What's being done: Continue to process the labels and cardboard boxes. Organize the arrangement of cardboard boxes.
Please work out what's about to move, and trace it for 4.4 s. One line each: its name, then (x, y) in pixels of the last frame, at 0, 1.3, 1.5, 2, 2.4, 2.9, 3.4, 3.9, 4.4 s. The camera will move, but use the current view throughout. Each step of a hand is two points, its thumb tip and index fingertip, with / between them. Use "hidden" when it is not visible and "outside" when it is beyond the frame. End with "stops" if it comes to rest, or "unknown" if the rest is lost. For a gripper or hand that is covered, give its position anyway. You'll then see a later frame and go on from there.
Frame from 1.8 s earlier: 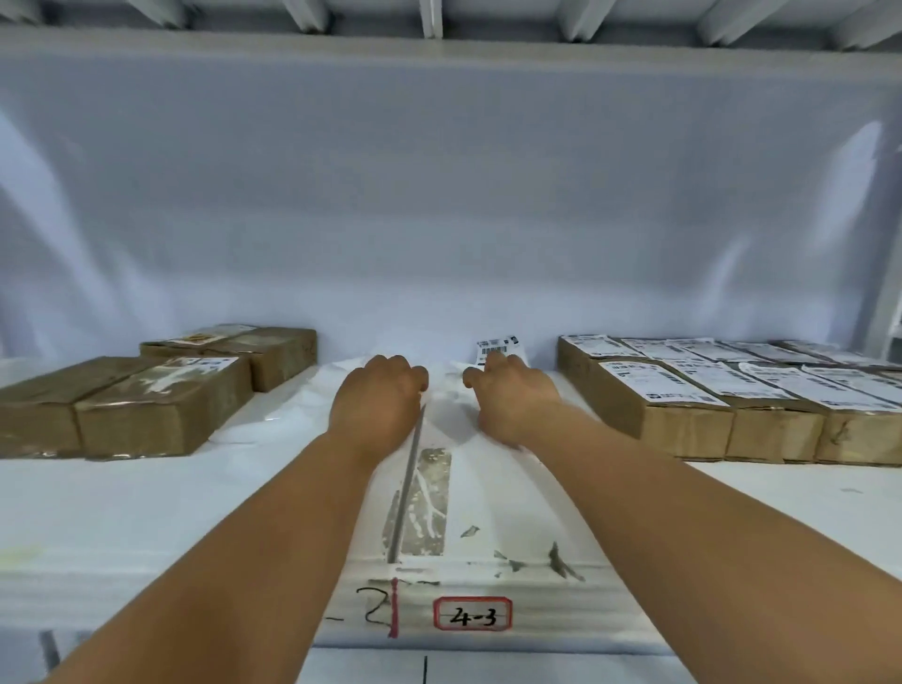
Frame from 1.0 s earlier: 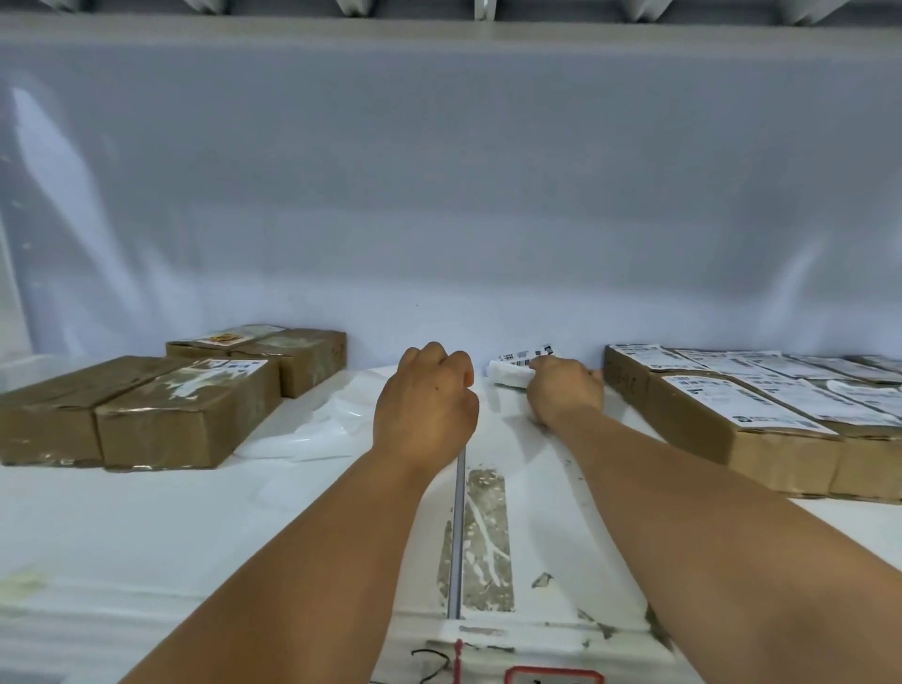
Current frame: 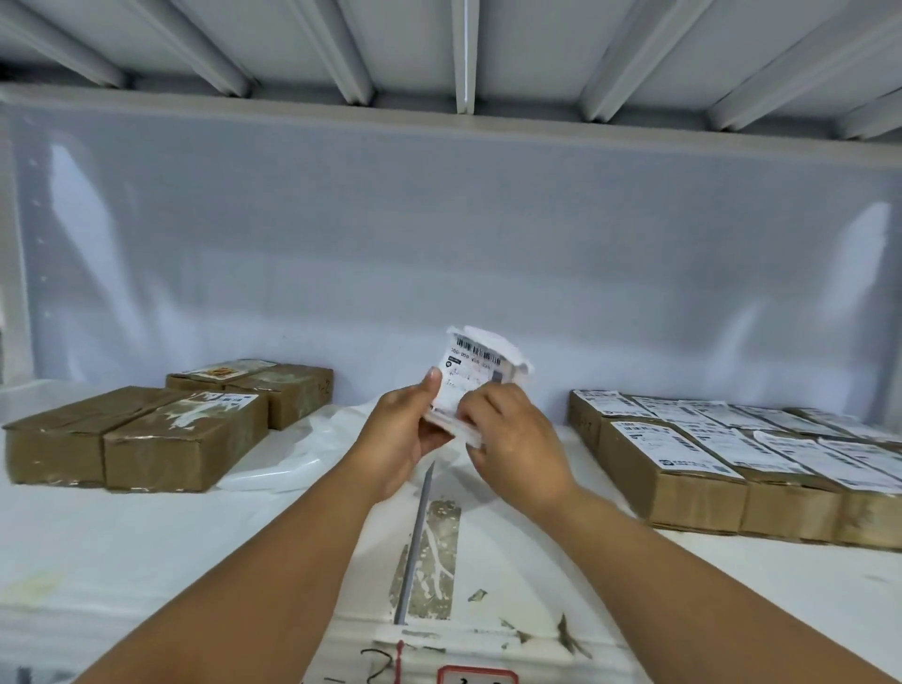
stack of white shipping labels: (475, 378) (480, 405) (487, 403) (499, 394) (509, 401) (512, 412) (505, 420) (533, 410) (462, 397)
white barcode shipping label: hidden hidden hidden (484, 381) (484, 387) (485, 393) (477, 388) (393, 374) (432, 317)
left hand: (440, 375)/(470, 388) (469, 414)/(472, 400) (492, 427)/(484, 405) (484, 424)/(482, 416) (503, 440)/(490, 421) (460, 407)/(467, 408) (453, 396)/(460, 406) (363, 366)/(376, 370) (403, 367)/(415, 361)
right hand: (478, 432)/(467, 419) (498, 415)/(504, 388) (496, 415)/(496, 387) (513, 419)/(512, 371) (486, 428)/(499, 378) (493, 427)/(500, 397) (499, 443)/(507, 425) (534, 436)/(537, 426) (485, 403)/(484, 405)

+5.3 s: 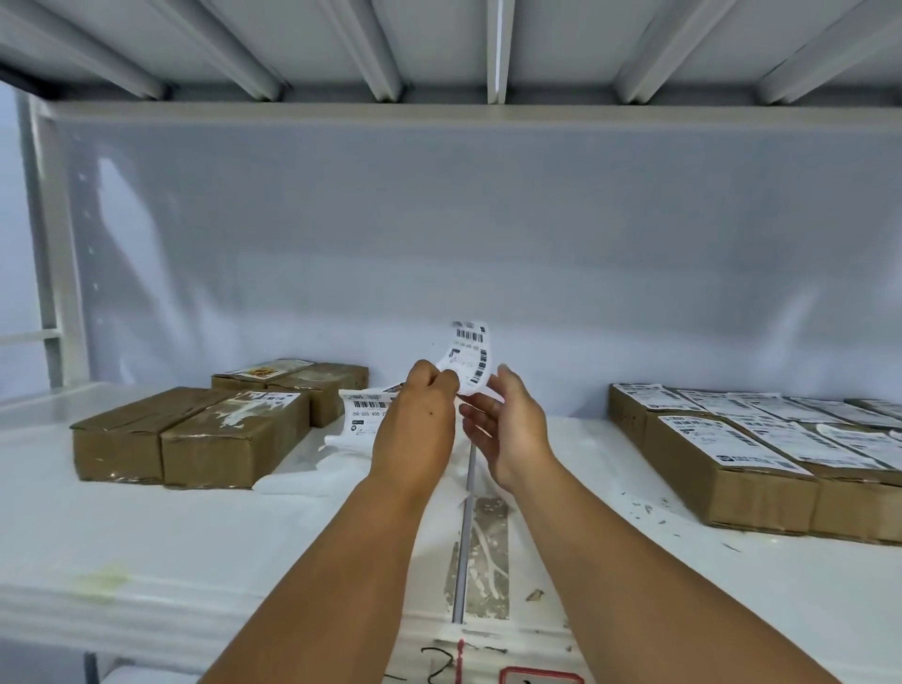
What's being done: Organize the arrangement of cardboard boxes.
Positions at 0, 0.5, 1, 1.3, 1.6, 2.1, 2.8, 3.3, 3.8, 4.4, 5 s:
stack of white shipping labels: (361, 419) (361, 419) (432, 433) (411, 425) (431, 432) (412, 439) stops
white barcode shipping label: (468, 355) (489, 370) (522, 366) (519, 372) (516, 374) (474, 368) (458, 374) (528, 339) (686, 399) (769, 432) (813, 403)
cardboard box with torn label residue: (237, 437) (237, 437) (237, 437) (237, 437) (237, 437) (237, 437) (280, 420) (393, 341) (629, 483) (735, 560) (735, 560)
left hand: (437, 393)/(447, 385) (424, 374)/(439, 354) (426, 449)/(429, 446) (438, 456)/(424, 428) (411, 439)/(425, 409) (313, 375)/(298, 359) (311, 418)/(247, 385) (417, 381)/(371, 330) (667, 480)/(598, 440) (786, 465)/(709, 406) (817, 455)/(807, 439)
right hand: (488, 377)/(466, 378) (498, 398)/(486, 394) (513, 397)/(506, 388) (513, 408)/(508, 395) (513, 413)/(505, 397) (478, 400)/(483, 401) (467, 403)/(462, 398) (516, 373)/(520, 371) (697, 429)/(691, 427) (797, 464)/(773, 454) (809, 431)/(786, 421)

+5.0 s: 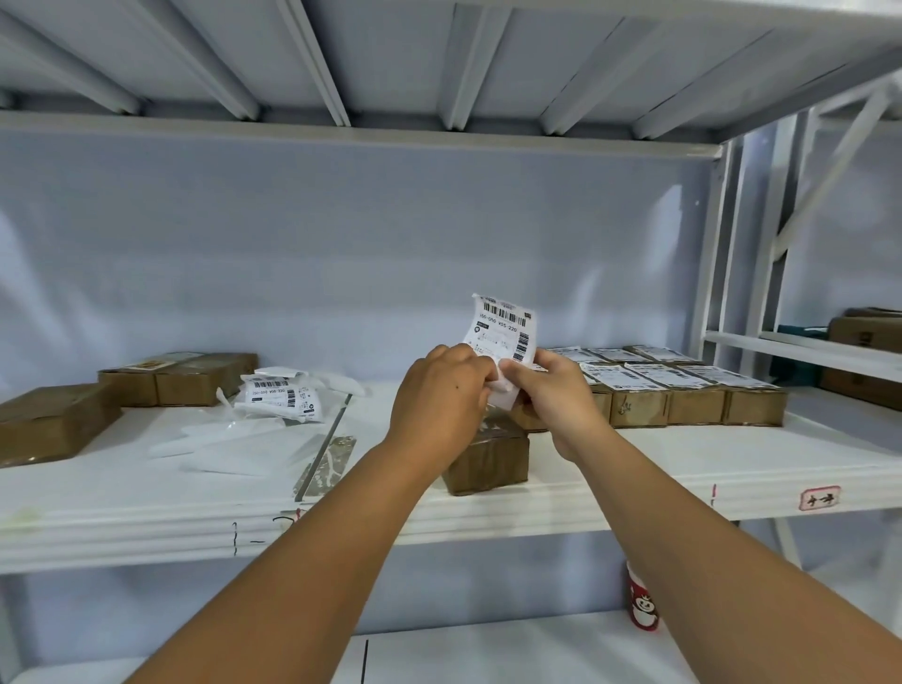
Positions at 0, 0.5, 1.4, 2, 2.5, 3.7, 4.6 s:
white barcode shipping label: (500, 343) (460, 341) (360, 328) (231, 312) (149, 336) (421, 338) (475, 393)
blank white label backing sheet: hidden hidden (511, 349) (282, 400) (190, 398) (169, 430) (169, 430)
left hand: (491, 370)/(496, 363) (457, 355)/(463, 358) (339, 329)/(348, 331) (225, 329)/(235, 330) (139, 360)/(151, 366) (425, 378)/(430, 334) (444, 393)/(464, 392)
right hand: (503, 360)/(496, 355) (481, 366)/(479, 373) (534, 371)/(534, 355) (316, 383)/(307, 385) (200, 424)/(179, 424) (450, 339)/(433, 324) (489, 396)/(479, 376)

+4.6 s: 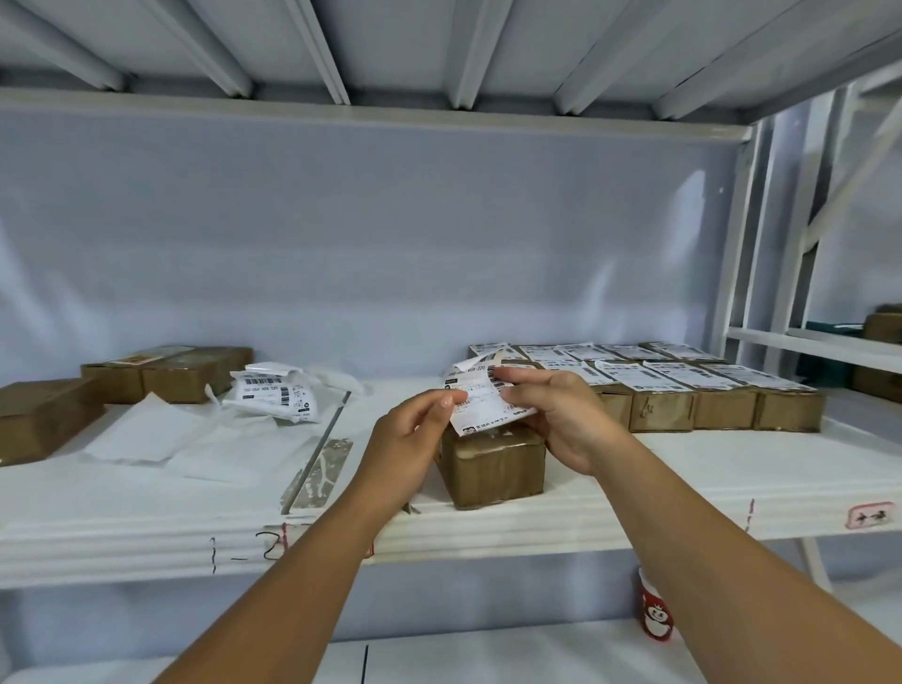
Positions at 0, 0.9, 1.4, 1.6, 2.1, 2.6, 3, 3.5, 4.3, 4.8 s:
white barcode shipping label: (483, 395) (481, 406) (478, 409) (479, 409) (481, 413) (478, 417) (479, 414) (478, 420) stops
left hand: (449, 395)/(471, 393) (470, 425)/(476, 400) (472, 427)/(481, 406) (470, 423)/(481, 404) (457, 425)/(483, 407) (459, 425)/(479, 397) (457, 428)/(474, 399) (454, 427)/(485, 409) (463, 437)/(492, 413) (466, 413)/(494, 403)
right hand: (499, 398)/(487, 376) (496, 407)/(483, 377) (491, 414)/(484, 373) (491, 419)/(486, 376) (491, 420)/(483, 390) (489, 420)/(481, 400) (492, 423)/(479, 410) (493, 422)/(475, 409) (491, 421)/(497, 392) (492, 427)/(494, 408)

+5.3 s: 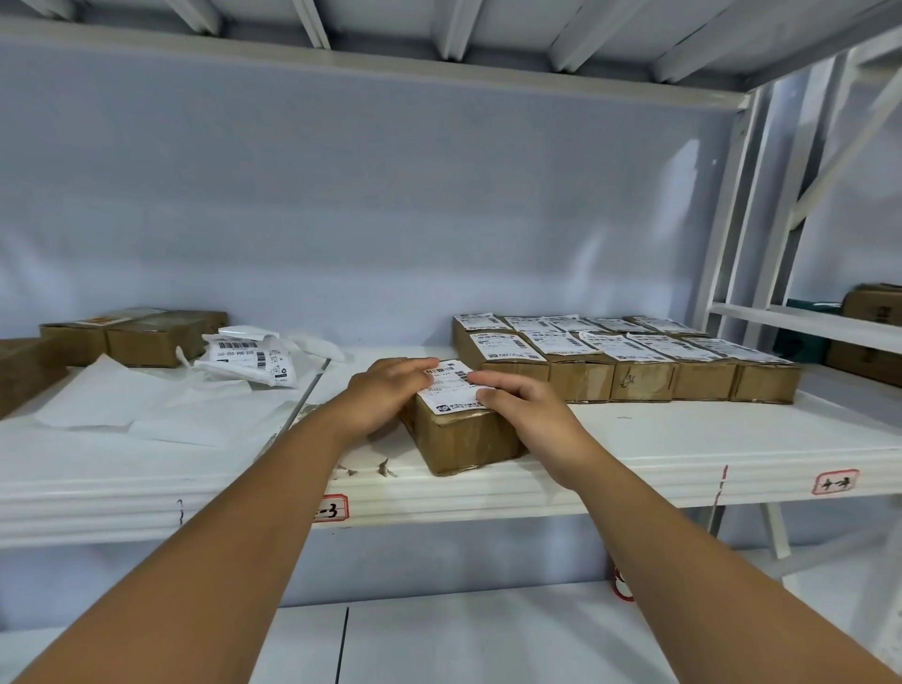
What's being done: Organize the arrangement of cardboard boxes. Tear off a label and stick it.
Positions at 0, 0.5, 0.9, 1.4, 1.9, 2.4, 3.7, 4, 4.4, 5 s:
white barcode shipping label: (451, 386) (458, 386) (445, 381) (417, 343) (431, 323) (436, 324) (420, 322) stops
cardboard box with torn label residue: (461, 422) (461, 422) (453, 413) (421, 365) (433, 334) (438, 340) (423, 339) stops
left hand: (440, 374)/(453, 362) (460, 394)/(474, 383) (461, 420)/(457, 372) (404, 370)/(419, 357) (438, 352)/(453, 329) (412, 350)/(414, 316) (233, 379)/(220, 370) (219, 394)/(215, 370) (228, 399)/(234, 362) (230, 405)/(228, 374)
right hand: (474, 390)/(462, 373) (485, 379)/(465, 372) (488, 383)/(477, 384) (466, 325)/(456, 330) (461, 353)/(459, 343) (457, 352)/(458, 354) (298, 372)/(287, 359) (260, 371)/(260, 359) (249, 381)/(248, 389) (252, 376)/(241, 386)

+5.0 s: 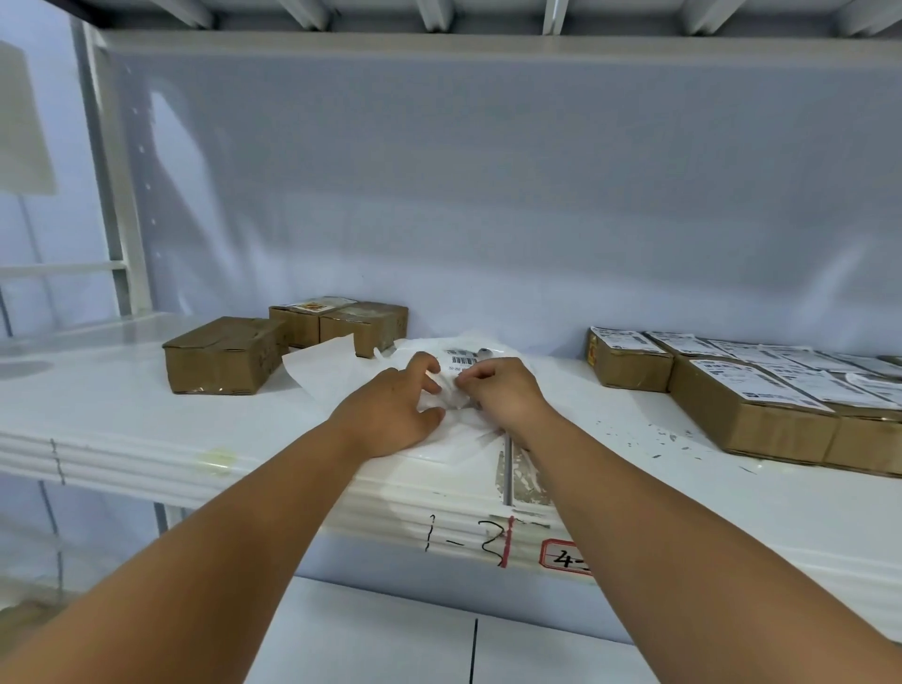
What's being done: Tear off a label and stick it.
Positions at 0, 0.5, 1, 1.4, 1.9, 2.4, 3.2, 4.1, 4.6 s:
stack of white shipping labels: (454, 372) (449, 385) (445, 379) stops
plain brown cardboard box: (224, 355) (224, 355) (224, 355) (224, 355) (224, 355) (224, 355) (224, 355) (245, 344) (362, 292)
white barcode shipping label: hidden hidden hidden (451, 354) (454, 357) (475, 340) (474, 290) (419, 337) (521, 293)
left hand: (442, 409)/(438, 376) (441, 412)/(455, 371) (460, 388)/(443, 367) (444, 389)/(434, 377) (426, 375)/(424, 364) (417, 368)/(426, 365) (405, 357)/(404, 346) (277, 336)/(229, 333) (394, 298)/(363, 278)
right hand: (460, 381)/(451, 390) (449, 372)/(454, 386) (458, 371)/(454, 379) (444, 375)/(441, 380) (455, 374)/(451, 381) (500, 353)/(493, 353) (492, 336)/(488, 334) (453, 365)/(445, 356) (535, 325)/(526, 330)

